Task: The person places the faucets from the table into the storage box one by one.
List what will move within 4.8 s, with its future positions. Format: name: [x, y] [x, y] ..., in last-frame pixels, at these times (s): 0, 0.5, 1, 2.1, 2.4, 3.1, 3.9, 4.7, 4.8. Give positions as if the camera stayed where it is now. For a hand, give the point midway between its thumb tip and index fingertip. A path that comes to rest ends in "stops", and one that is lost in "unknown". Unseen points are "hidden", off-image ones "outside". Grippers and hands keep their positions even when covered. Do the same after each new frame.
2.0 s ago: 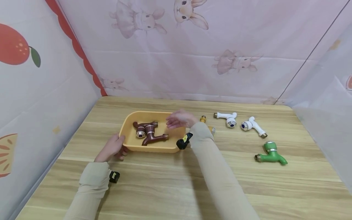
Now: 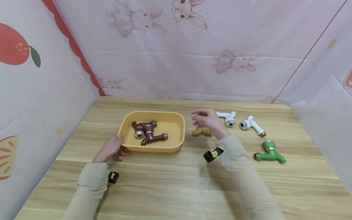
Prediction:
yellow faucet: [202, 130] [202, 130] [202, 130] [202, 128] [202, 127] [202, 124] [196, 121] [182, 118] [180, 118]
right hand: [189, 115] [198, 118] [203, 123] [205, 131] [206, 130] [206, 127] [201, 124] [188, 120] [185, 119]

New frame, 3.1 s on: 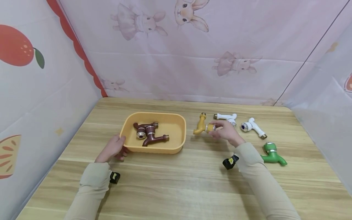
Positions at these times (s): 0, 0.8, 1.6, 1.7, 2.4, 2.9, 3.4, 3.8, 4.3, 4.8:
yellow faucet: [203, 125] [198, 122] [184, 119] [181, 118] [163, 116] [157, 115] [152, 115] [149, 117] [147, 119] [144, 123]
right hand: [207, 128] [202, 125] [189, 121] [187, 120] [169, 115] [163, 114] [158, 114] [155, 115] [152, 116] [149, 119]

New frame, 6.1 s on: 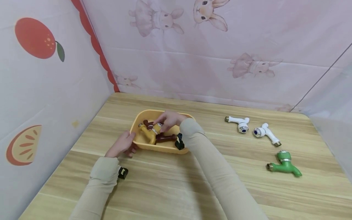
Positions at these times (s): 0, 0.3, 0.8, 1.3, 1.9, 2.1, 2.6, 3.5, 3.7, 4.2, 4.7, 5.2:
right hand: [155, 128] [155, 126] [158, 123] [163, 123] [170, 120] [172, 121] [186, 124] [211, 122] [217, 120] [229, 117] [236, 115] [239, 116]

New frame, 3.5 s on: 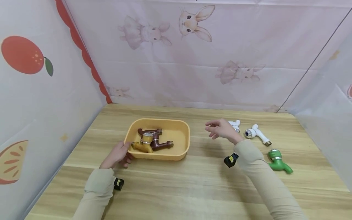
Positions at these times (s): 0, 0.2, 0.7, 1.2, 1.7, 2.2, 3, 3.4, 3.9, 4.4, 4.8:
white faucet: [234, 125] [234, 125] [234, 125] [234, 125] [234, 125] [231, 126] [233, 124] [230, 123] [229, 119] stops
right hand: [203, 127] [209, 125] [220, 121] [226, 118] [230, 119] [230, 121] [231, 122] [231, 121] [230, 117] stops

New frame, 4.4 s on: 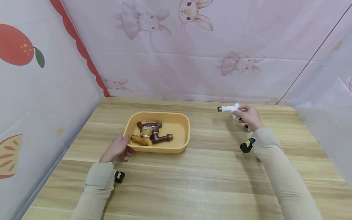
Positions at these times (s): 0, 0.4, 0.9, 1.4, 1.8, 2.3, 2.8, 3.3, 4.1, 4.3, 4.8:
white faucet: [233, 109] [232, 108] [228, 107] [223, 105] [217, 106] [208, 106] [199, 105] [193, 106] [184, 108] [181, 108] [174, 115]
right hand: [233, 110] [232, 109] [229, 108] [223, 108] [219, 108] [210, 108] [201, 108] [194, 108] [186, 110] [183, 110] [176, 116]

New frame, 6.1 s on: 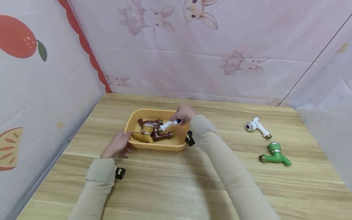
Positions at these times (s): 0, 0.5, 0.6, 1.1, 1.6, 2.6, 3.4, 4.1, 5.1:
white faucet: [172, 123] [172, 126] [172, 127] [174, 127] [177, 131] stops
right hand: [170, 121] [171, 123] [171, 123] [173, 117] [175, 119] [183, 119] [196, 123] [212, 123] [237, 121]

